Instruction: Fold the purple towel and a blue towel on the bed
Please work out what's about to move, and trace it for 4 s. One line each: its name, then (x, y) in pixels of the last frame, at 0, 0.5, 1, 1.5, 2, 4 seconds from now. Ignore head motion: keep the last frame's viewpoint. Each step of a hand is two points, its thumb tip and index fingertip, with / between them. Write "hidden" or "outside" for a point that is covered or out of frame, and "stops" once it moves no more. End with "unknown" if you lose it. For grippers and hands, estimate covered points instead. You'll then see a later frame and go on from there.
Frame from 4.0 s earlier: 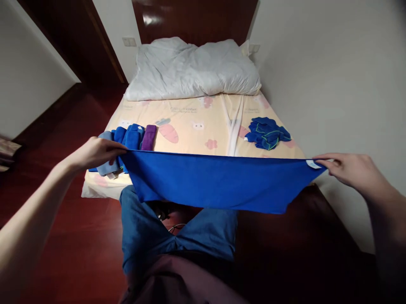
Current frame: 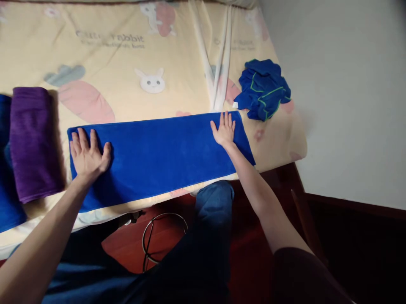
left hand: (109, 143)/(92, 129) (106, 143)/(86, 129) (139, 172)/(130, 155) (119, 177)/(105, 162) (116, 181)/(102, 164) (138, 264)/(145, 252)
right hand: (211, 121)/(221, 112) (218, 116)/(229, 110) (179, 150)/(179, 135) (233, 146)/(236, 135) (239, 148)/(243, 137) (167, 212)/(171, 189)

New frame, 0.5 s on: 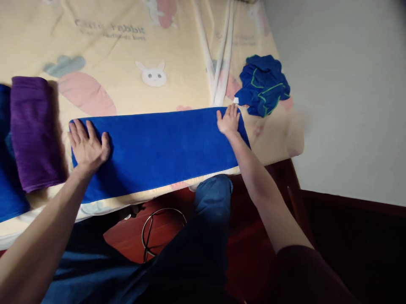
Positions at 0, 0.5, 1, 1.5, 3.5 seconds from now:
left hand: (108, 135)/(87, 121) (140, 165)/(131, 148) (121, 169)/(107, 154) (118, 173)/(104, 156) (139, 255)/(146, 244)
right hand: (218, 111)/(230, 105) (180, 144)/(180, 129) (232, 141)/(236, 130) (239, 143)/(243, 133) (168, 203)/(172, 182)

